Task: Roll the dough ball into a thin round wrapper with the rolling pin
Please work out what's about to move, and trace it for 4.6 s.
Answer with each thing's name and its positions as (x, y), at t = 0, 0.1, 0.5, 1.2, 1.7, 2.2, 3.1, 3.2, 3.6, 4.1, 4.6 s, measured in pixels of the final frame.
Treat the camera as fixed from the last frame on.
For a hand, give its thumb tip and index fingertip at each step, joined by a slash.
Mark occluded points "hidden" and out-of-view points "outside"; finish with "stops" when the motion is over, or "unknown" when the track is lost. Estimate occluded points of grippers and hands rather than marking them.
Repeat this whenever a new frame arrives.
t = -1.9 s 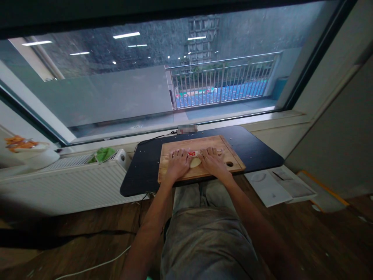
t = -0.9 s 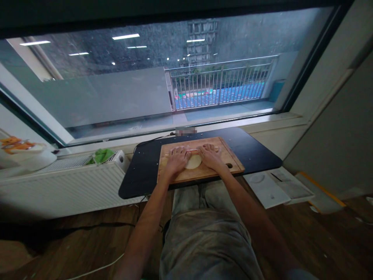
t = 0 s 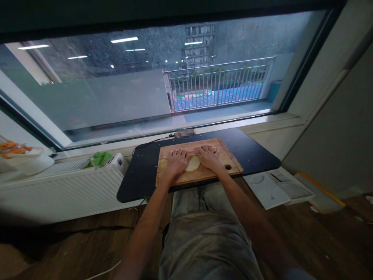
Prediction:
right hand: (198, 152)/(195, 150) (198, 155)/(196, 151) (199, 159)/(197, 155) (198, 160)/(196, 155) (192, 157)/(195, 150) (189, 158)/(194, 150) (190, 156)/(194, 148) (191, 156)/(194, 148) (194, 161)/(196, 153) (197, 157)/(196, 151) (196, 155)/(195, 149)

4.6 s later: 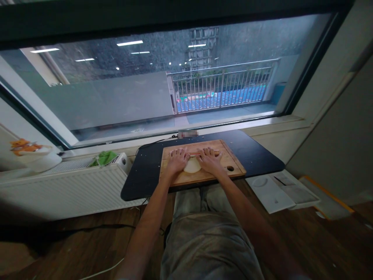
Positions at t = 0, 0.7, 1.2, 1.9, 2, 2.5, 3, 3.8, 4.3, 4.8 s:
wooden rolling pin with red label: (194, 154) (193, 156) (193, 157) (189, 158) (189, 158) (200, 165) (194, 164) (191, 163) (187, 163) (188, 162)
left hand: (188, 156)/(188, 150) (189, 158)/(185, 156) (188, 163)/(184, 156) (188, 171)/(182, 159) (188, 171)/(181, 159) (192, 170)/(189, 170) (190, 167)/(186, 161) (194, 172)/(189, 164) (194, 175)/(187, 164) (192, 176)/(187, 167)

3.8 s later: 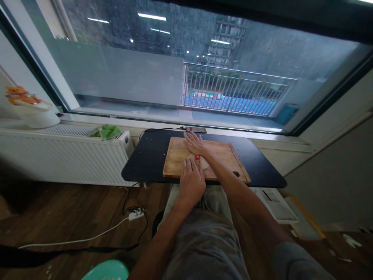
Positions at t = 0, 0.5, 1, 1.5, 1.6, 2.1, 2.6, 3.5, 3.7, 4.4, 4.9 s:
wooden rolling pin with red label: (197, 159) (193, 158) (194, 157) (194, 159) (199, 154) (209, 144) (203, 160) (203, 160) (203, 160) (205, 158) (208, 151)
flat round piece of dough: (200, 162) (200, 162) (200, 162) (200, 162) (200, 162) (204, 163) (208, 162) stops
left hand: (200, 169)/(195, 159) (200, 171)/(193, 159) (197, 171)/(193, 162) (182, 144)/(189, 148) (184, 147)/(186, 146) (203, 172)/(194, 163) (188, 148)/(187, 148) (189, 150)/(189, 142) (190, 146)/(191, 140) (200, 140)/(200, 132) (204, 158)/(197, 153)
right hand: (183, 140)/(182, 132) (175, 142)/(174, 134) (196, 151)/(188, 154) (206, 153)/(200, 152) (213, 150)/(207, 147) (215, 150)/(211, 143) (207, 163)/(203, 157) (219, 159)/(214, 157) (216, 162)/(212, 158) (211, 166)/(215, 160) unknown

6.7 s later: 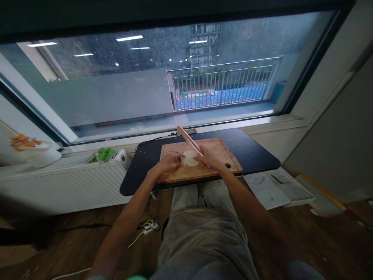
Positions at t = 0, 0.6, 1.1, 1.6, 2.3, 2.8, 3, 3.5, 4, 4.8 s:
wooden rolling pin with red label: (192, 142) (192, 143) (191, 143) (191, 143) (189, 144) (190, 144) (194, 146) (196, 144) (197, 146) (195, 156)
left hand: (182, 164)/(186, 159) (186, 164)/(187, 165) (188, 164)/(188, 164) (188, 165)/(190, 166) (186, 170)/(193, 169) (186, 166)/(192, 156) (192, 167)/(190, 159) (194, 169)/(197, 154) (197, 167)/(190, 156) (185, 149)/(185, 145)
right hand: (195, 158)/(195, 151) (195, 159)/(194, 151) (195, 159)/(194, 152) (195, 159)/(194, 152) (195, 159)/(193, 152) (195, 155)/(194, 151) (200, 154)/(199, 154) (205, 149)/(204, 153) (203, 150)/(202, 153) (205, 153)/(205, 149)

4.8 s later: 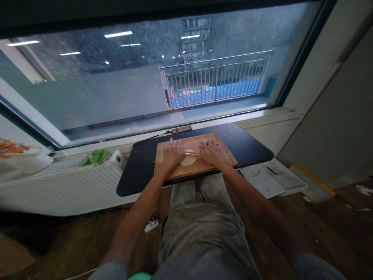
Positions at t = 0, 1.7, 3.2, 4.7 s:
left hand: (181, 147)/(181, 143) (181, 152)/(180, 153) (174, 154)/(174, 160) (172, 152)/(173, 150)
right hand: (201, 149)/(200, 145) (204, 152)/(201, 149) (202, 151)/(203, 155) (200, 147)/(200, 149)

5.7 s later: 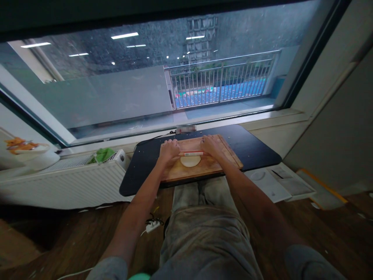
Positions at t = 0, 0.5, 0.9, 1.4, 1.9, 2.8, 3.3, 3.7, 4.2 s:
wooden rolling pin with red label: (191, 153) (191, 150) (191, 151) (192, 154) (193, 159) (191, 159) (191, 164) (191, 160) (190, 153)
left hand: (176, 144)/(176, 144) (177, 142)/(178, 144) (180, 143)/(178, 147) (183, 150)/(179, 155) (179, 154)/(177, 160) (179, 154)/(175, 160) (181, 159)/(178, 164) (176, 154)/(174, 160) (175, 146)/(172, 149)
right hand: (203, 141)/(203, 141) (203, 137)/(202, 138) (199, 140)/(202, 144) (200, 147)/(201, 149) (204, 147)/(207, 151) (204, 149)/(204, 152) (202, 153)/(205, 155) (202, 149)/(205, 151) (199, 143)/(202, 146)

